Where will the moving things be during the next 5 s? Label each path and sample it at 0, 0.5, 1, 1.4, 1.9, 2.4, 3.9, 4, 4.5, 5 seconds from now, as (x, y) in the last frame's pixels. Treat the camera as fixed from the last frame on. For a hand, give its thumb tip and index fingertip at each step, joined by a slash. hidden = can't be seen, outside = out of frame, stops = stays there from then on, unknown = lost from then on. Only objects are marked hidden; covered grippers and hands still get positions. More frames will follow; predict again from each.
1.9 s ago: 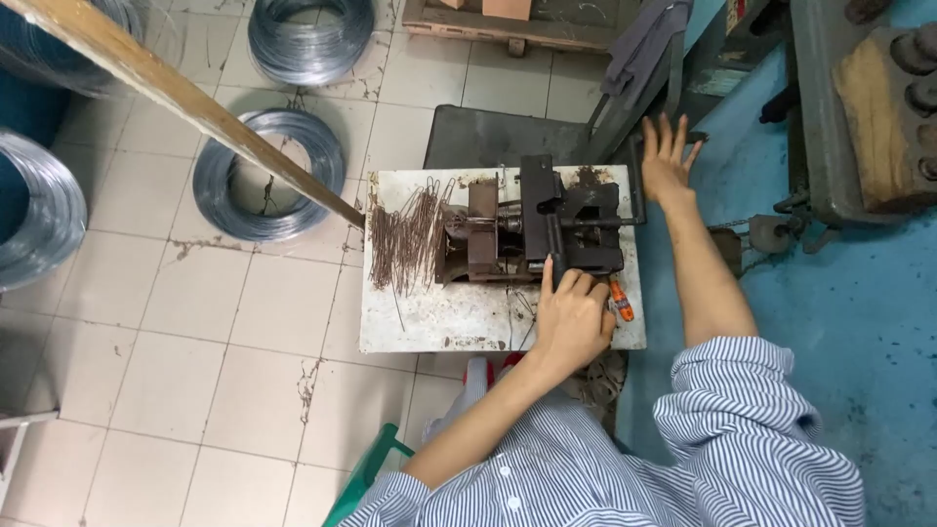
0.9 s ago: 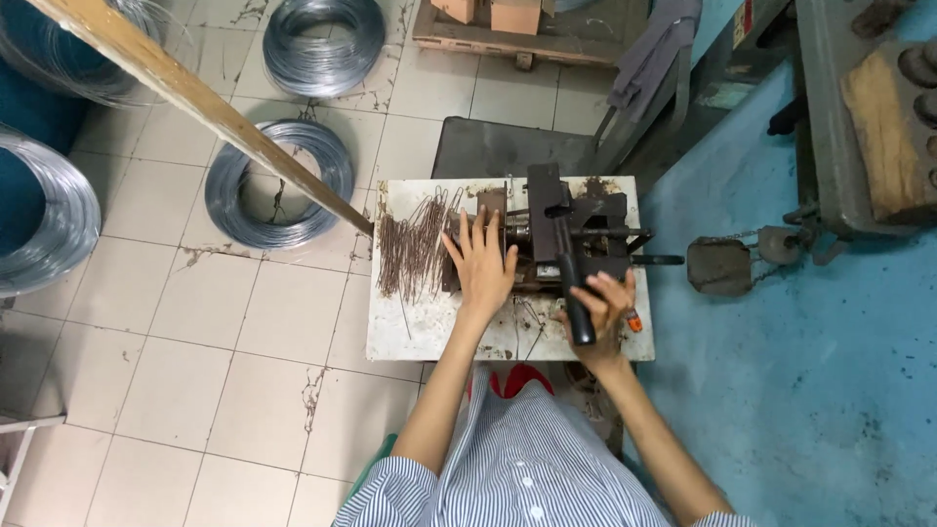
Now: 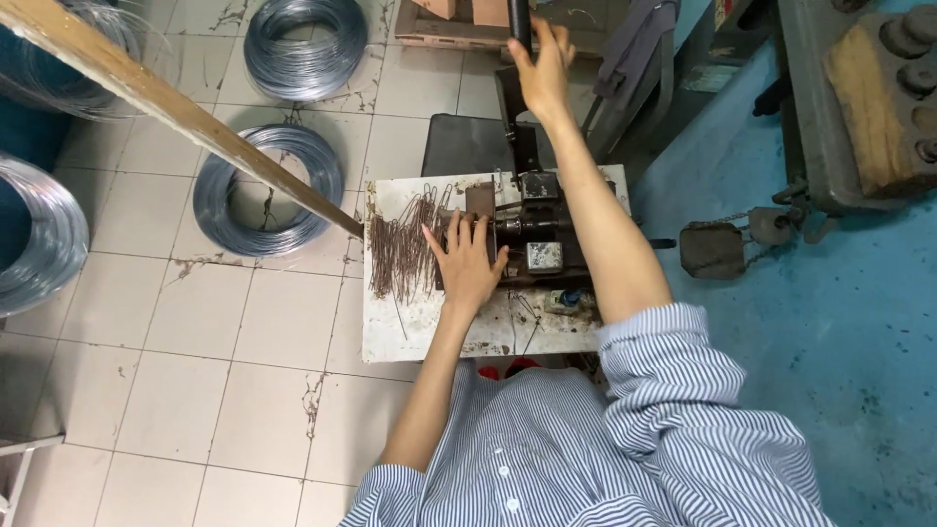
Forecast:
left hand: (510, 243)/(485, 216) (498, 251)/(482, 221) (498, 256)/(481, 226) (512, 238)/(503, 211) (494, 224)/(501, 220) (493, 226)/(502, 217) (404, 283)/(386, 276) (403, 290)/(379, 281) (399, 304)/(392, 307) (395, 296)/(393, 298)
right hand: (512, 42)/(526, 18) (628, 205)/(628, 204) (653, 207)/(642, 218) (651, 202)/(663, 204) (617, 201)/(624, 201) (616, 202)/(619, 203) (426, 299)/(416, 286) (418, 296)/(410, 282) (417, 293)/(416, 282) (419, 288)/(418, 281)

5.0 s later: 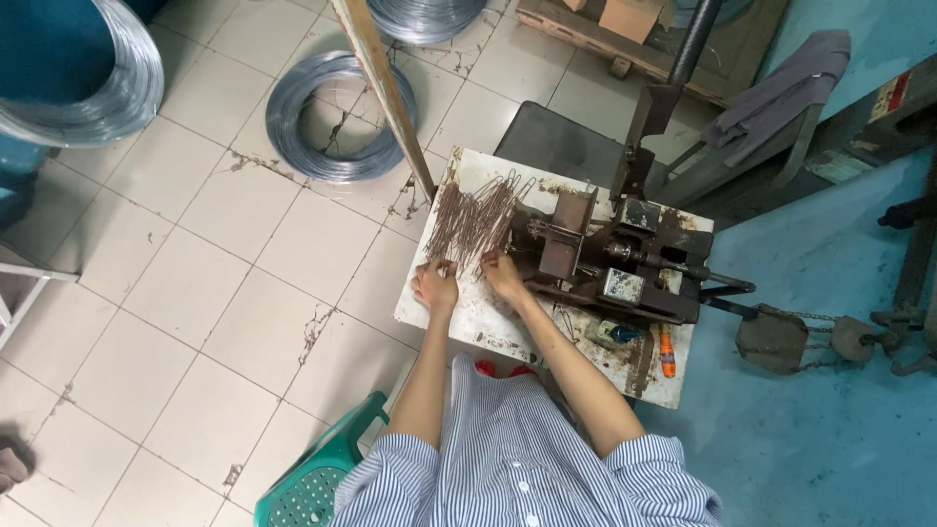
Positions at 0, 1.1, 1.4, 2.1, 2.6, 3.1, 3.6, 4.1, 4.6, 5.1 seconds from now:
thin bent copper-colored wire: hidden hidden hidden hidden (483, 206) (612, 221) (611, 236) (606, 236) (608, 242) (604, 244)
left hand: (455, 264)/(451, 265) (454, 270)/(444, 240) (476, 236)/(470, 214) (467, 231)/(469, 227) (460, 243)/(456, 235) (497, 218)/(498, 198) (557, 239)/(574, 226) (562, 256)/(585, 234) stops
right hand: (480, 265)/(481, 258) (481, 241)/(485, 231) (484, 239)/(486, 231) (481, 206)/(482, 201) (475, 202)/(476, 200) (635, 239)/(637, 238) (645, 247)/(649, 250) (624, 250)/(623, 240) (639, 259)/(637, 257) (628, 269)/(632, 261)

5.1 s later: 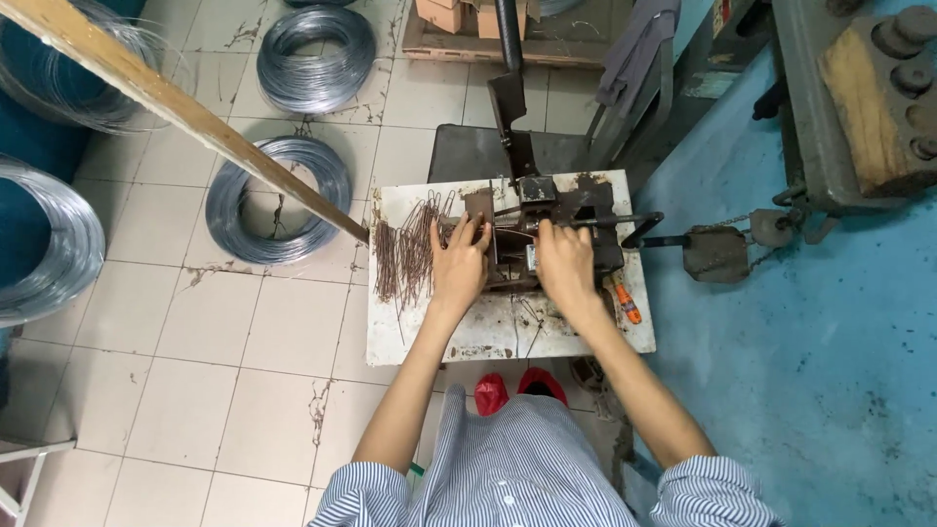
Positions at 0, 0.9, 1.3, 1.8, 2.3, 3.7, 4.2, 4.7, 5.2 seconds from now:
thin bent copper-colored wire: (511, 231) (501, 246) (504, 247) stops
left hand: (480, 259)/(491, 232) (510, 273)/(488, 228) (513, 273)/(490, 228) (514, 273)/(491, 230) (512, 273)/(489, 229) (508, 278)/(503, 229) (509, 277)/(503, 230) (509, 275)/(499, 223) (514, 274)/(486, 213)
right hand: (540, 245)/(542, 237) (495, 305)/(502, 283) (507, 310)/(505, 289) (540, 300)/(534, 288) (626, 257)/(634, 253) (647, 209)/(651, 206) (642, 211)/(641, 218) (638, 207)/(633, 218) (629, 207)/(627, 226)

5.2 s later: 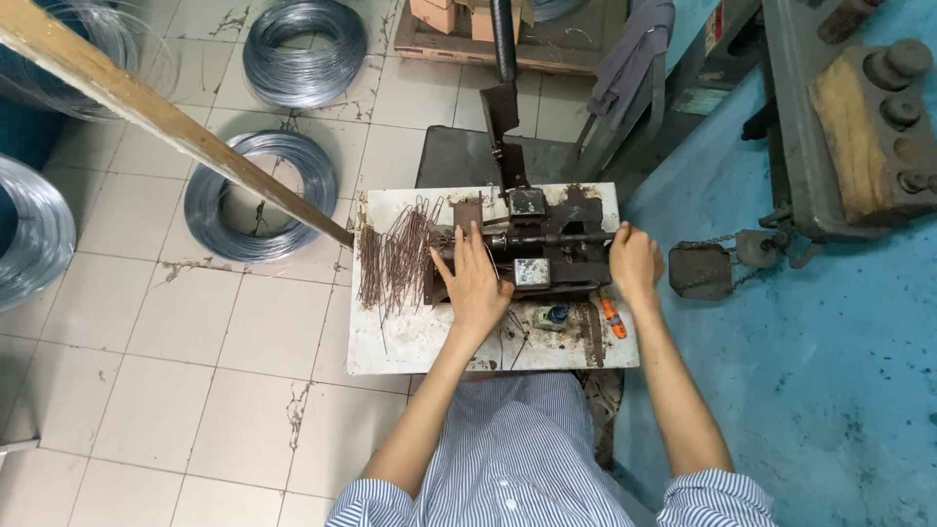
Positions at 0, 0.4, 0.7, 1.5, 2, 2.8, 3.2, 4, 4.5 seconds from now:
black hinged clamp lever: (507, 78) (507, 78) (507, 78) (507, 78) (507, 78) (507, 97) (514, 101) (540, 264) (536, 267)
black metal crank handle: (630, 246) (624, 229) (629, 179) (629, 244) (629, 245) (623, 248) (632, 229) (618, 250) (617, 249)
left hand: (502, 288)/(476, 225) (496, 288)/(477, 232) (487, 289)/(480, 237) (486, 291)/(478, 235) (494, 286)/(482, 235) (525, 74)/(489, 19) (544, 68)/(512, 37) (583, 364)/(572, 351) (610, 364)/(584, 353)
right hand: (621, 223)/(617, 242) (610, 220)/(614, 233) (614, 226)/(618, 207) (615, 226)/(611, 260) (626, 217)/(613, 263) (595, 292)/(614, 251) (628, 227)/(636, 212) (581, 281)/(582, 248) (610, 269)/(621, 239)

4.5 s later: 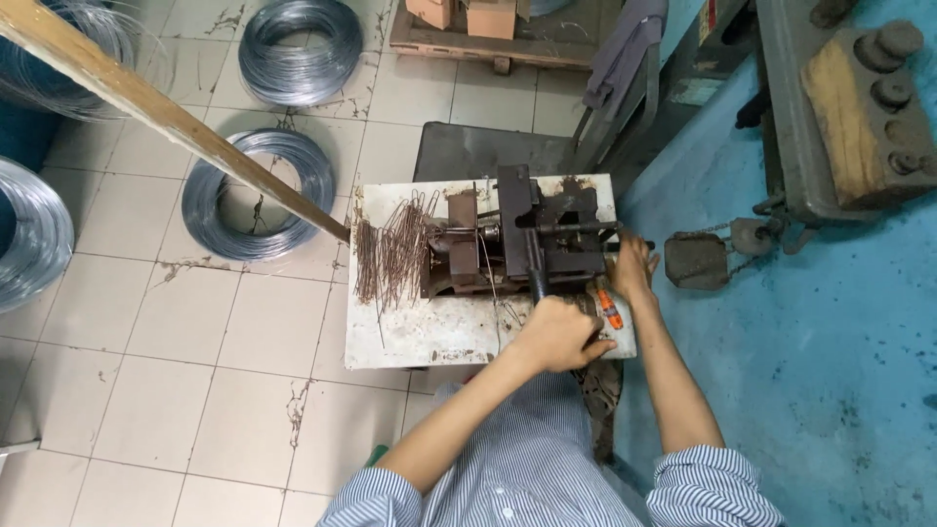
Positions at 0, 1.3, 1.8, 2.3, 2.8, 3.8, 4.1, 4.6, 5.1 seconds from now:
black metal crank handle: (615, 240) (651, 184) (610, 193) (614, 267) (653, 248) (611, 222) (611, 249) (627, 275) (646, 190)
left hand: (609, 350)/(582, 341) (608, 334)/(585, 341) (600, 333)/(597, 325) (599, 337)/(597, 325) (607, 355)/(567, 355) (595, 328)/(587, 329) (595, 324)/(584, 326) (596, 327)/(586, 326) (603, 334)/(574, 347)
right hand: (609, 260)/(620, 231) (686, 177)/(683, 153) (624, 185)/(612, 149) (619, 311)/(619, 304) (700, 283)/(680, 275) (611, 245)/(606, 214) (606, 281)/(606, 258) (647, 329)/(642, 322) (689, 179)/(689, 171)

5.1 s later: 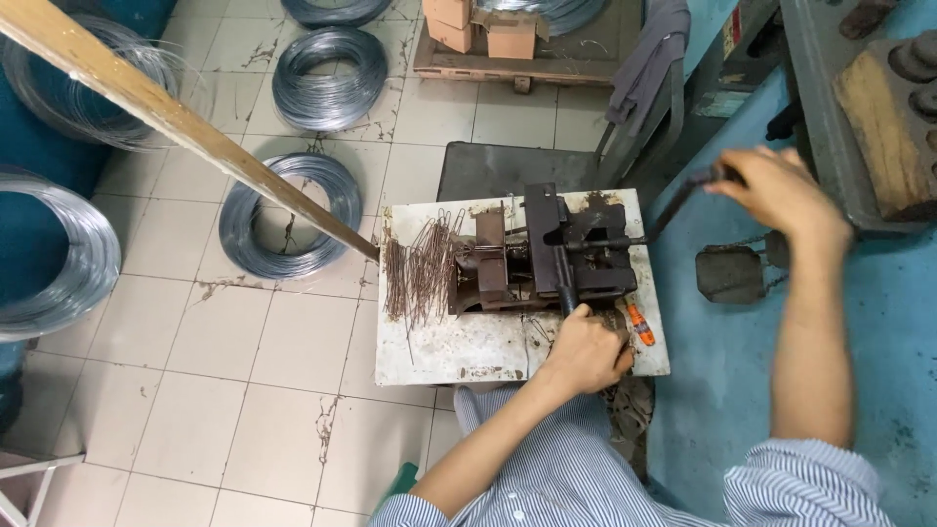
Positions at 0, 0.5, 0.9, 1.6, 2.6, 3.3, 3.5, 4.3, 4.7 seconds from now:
black metal crank handle: (672, 206) (648, 186) (637, 201) (641, 279) (656, 184) (640, 267) (647, 290) (664, 187) (633, 216)
left hand: (632, 353)/(602, 366) (629, 352)/(616, 352) (628, 353)/(617, 352) (623, 346)/(614, 343) (632, 362)/(616, 350) (623, 353)/(613, 341) (621, 356)/(611, 342) (639, 354)/(613, 354) (628, 349)/(616, 346)
right hand: (716, 195)/(716, 187) (665, 175)/(678, 111) (655, 213)/(652, 149) (651, 329)/(648, 304) (672, 173)/(692, 120) (642, 309)/(640, 279) (657, 344)/(659, 325) (674, 161)/(715, 116) (653, 220)/(643, 180)

